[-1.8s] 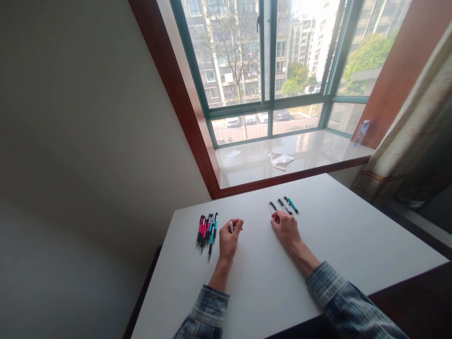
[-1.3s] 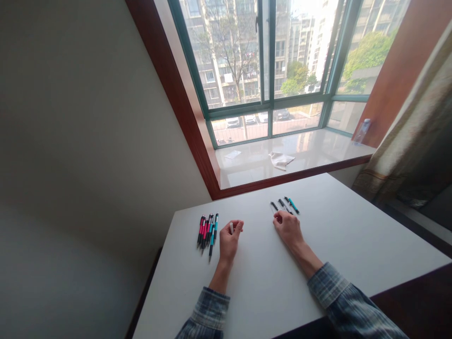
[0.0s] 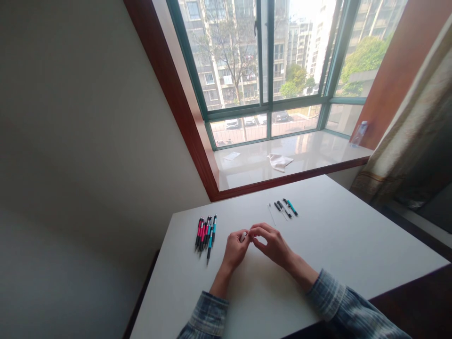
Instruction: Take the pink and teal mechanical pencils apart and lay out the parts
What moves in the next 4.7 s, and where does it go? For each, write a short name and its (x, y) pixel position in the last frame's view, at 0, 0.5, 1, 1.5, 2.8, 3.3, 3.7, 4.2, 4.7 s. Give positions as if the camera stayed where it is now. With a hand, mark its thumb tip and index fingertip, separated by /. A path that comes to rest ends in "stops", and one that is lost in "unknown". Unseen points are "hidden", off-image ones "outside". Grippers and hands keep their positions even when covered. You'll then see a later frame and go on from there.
grey-white pencil barrel: (243, 237) (243, 236) (241, 234) (240, 229) (250, 230) (260, 225) (278, 206) (285, 207) (284, 209)
left hand: (254, 231)/(254, 242) (255, 232)/(257, 238) (249, 229)/(253, 228) (242, 227)/(249, 224) (242, 224)/(242, 222) (257, 234)/(254, 231) (254, 232)/(253, 231) stops
right hand: (254, 237)/(249, 237) (259, 232)/(256, 226) (275, 208)/(269, 200) (273, 208)/(268, 204) (253, 234)/(255, 233) (263, 222)/(261, 220) (277, 209)/(277, 206) (283, 206)/(282, 203) (282, 208)/(281, 204)

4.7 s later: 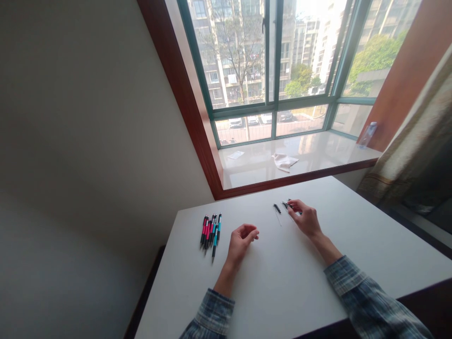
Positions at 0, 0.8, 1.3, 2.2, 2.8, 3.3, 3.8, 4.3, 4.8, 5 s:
grey-white pencil barrel: (291, 209) (289, 220) (286, 217) stops
right hand: (289, 208)/(288, 204) (290, 223)/(284, 219) (287, 222)/(282, 219) (281, 206)/(279, 208) (280, 211)/(277, 214) (287, 204)/(281, 205) (276, 212)/(273, 211) stops

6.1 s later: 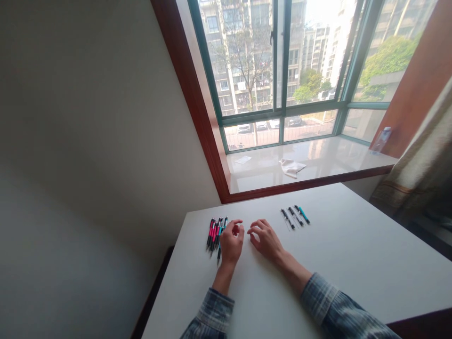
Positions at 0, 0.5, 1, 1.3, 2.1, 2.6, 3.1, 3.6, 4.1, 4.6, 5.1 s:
teal mechanical pencil: (225, 223) (227, 222) (231, 223) (234, 222) (246, 220) (244, 232) (252, 227) (249, 229) (247, 228) (246, 230) (243, 231)
small metal pencil tip: hidden hidden hidden hidden (234, 213) (244, 213) (248, 216) (251, 219) (255, 222) (256, 220) (277, 204)
black pencil grip section: hidden hidden hidden hidden (238, 216) (244, 220) (255, 228) (255, 227) (252, 226) stops
left hand: (241, 225)/(242, 223) (226, 225)/(225, 223) (229, 226)/(227, 225) (232, 225)/(231, 226) (240, 222)/(239, 218) (244, 224)/(242, 219) (251, 231)/(257, 228) (252, 230)/(258, 226) (249, 227)/(253, 225) (251, 228)/(251, 228) (250, 229)/(251, 230)
right hand: (253, 235)/(247, 235) (255, 231)/(250, 231) (256, 231)/(250, 231) (254, 230)/(250, 229) (252, 227)/(254, 227) (243, 250)/(248, 250) (256, 221)/(260, 235) (258, 219)/(264, 232) (256, 222)/(255, 223) (258, 220)/(256, 220) (278, 204)/(276, 200)

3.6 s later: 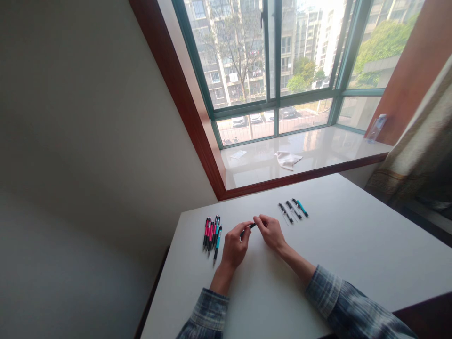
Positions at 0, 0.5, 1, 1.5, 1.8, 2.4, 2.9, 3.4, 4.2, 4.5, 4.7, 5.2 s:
teal mechanical pencil: (246, 230) (243, 229) (242, 230) (240, 232) (238, 233) (236, 232) (247, 234) (248, 232) (248, 237) stops
small metal pencil tip: (248, 217) (252, 221) (253, 218) (274, 200) (270, 207) stops
black pencil grip section: (252, 225) (249, 224) (248, 224) (247, 225) (245, 226) (243, 223) (254, 228) (254, 226) (252, 224) (253, 225) (254, 225) (254, 221)
left hand: (250, 228)/(255, 224) (246, 226)/(250, 223) (248, 226)/(249, 226) (247, 227)/(248, 228) (247, 228)/(248, 228) (244, 227)/(248, 223) (255, 231)/(256, 224) (253, 227)/(255, 233) (254, 227)/(256, 229) stops
right hand: (255, 217)/(262, 229) (253, 220)/(252, 221) (255, 218)/(253, 218) (276, 200)/(273, 195) (274, 206)/(267, 204) (258, 219)/(262, 215) (254, 218)/(262, 231) (254, 218)/(262, 227) (256, 220)/(255, 207) stops

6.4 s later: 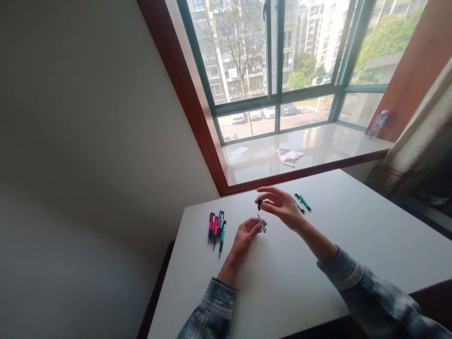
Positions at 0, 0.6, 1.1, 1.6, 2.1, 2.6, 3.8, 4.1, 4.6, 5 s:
teal mechanical pencil: (263, 226) (261, 225) (262, 226) (262, 227) (257, 227) (257, 222) (240, 221) (232, 220) (235, 221) (238, 220)
black pencil grip section: (259, 204) (281, 197) (278, 202) (277, 203) stops
thin lead tube: (259, 217) (259, 214) (260, 213) (261, 213) (257, 209) (264, 210) (254, 223) (261, 217) (271, 211) (274, 210)
left hand: (263, 224)/(266, 223) (262, 223)/(263, 222) (262, 223)/(264, 222) (263, 223)/(264, 223) (258, 220)/(260, 219) (262, 221)/(262, 222) (252, 217)/(251, 217) (243, 214)/(242, 214) (246, 215)/(246, 215) (251, 216)/(250, 217)
right hand: (261, 206)/(257, 191) (282, 198)/(279, 190) (280, 202)/(275, 195) (279, 204)/(275, 199) (263, 213)/(261, 212) (263, 214)/(263, 216) (260, 228)/(257, 227) (272, 226)/(267, 225) (277, 219)/(272, 219) (280, 217)/(276, 216)

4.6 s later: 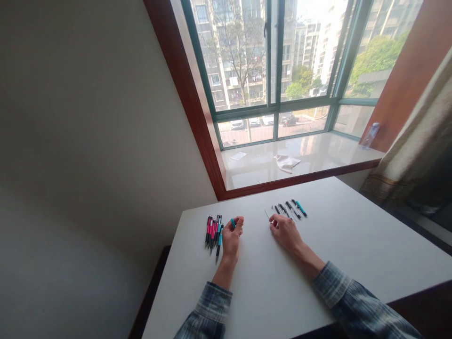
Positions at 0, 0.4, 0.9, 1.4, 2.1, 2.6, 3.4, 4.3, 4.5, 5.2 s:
teal mechanical pencil: (233, 224) (236, 224) (241, 225) (253, 231) (251, 231) (251, 230) (246, 225) (257, 220) (264, 219) (272, 212)
left hand: (244, 218)/(243, 219) (248, 220)/(247, 220) (252, 221)/(252, 222) (263, 230)/(262, 231) (261, 229)/(261, 227) (260, 227)/(261, 227) (249, 220)/(248, 212) (250, 221)/(249, 219) (259, 226)/(256, 224) (260, 228)/(258, 226)
right hand: (273, 224)/(269, 223) (276, 222)/(273, 221) (277, 221)/(274, 221) (261, 227)/(259, 226) (270, 210)/(269, 212) (274, 206)/(274, 209) (253, 240)/(256, 236) (266, 221)/(265, 218) (271, 215)/(269, 211) (280, 209)/(280, 203)

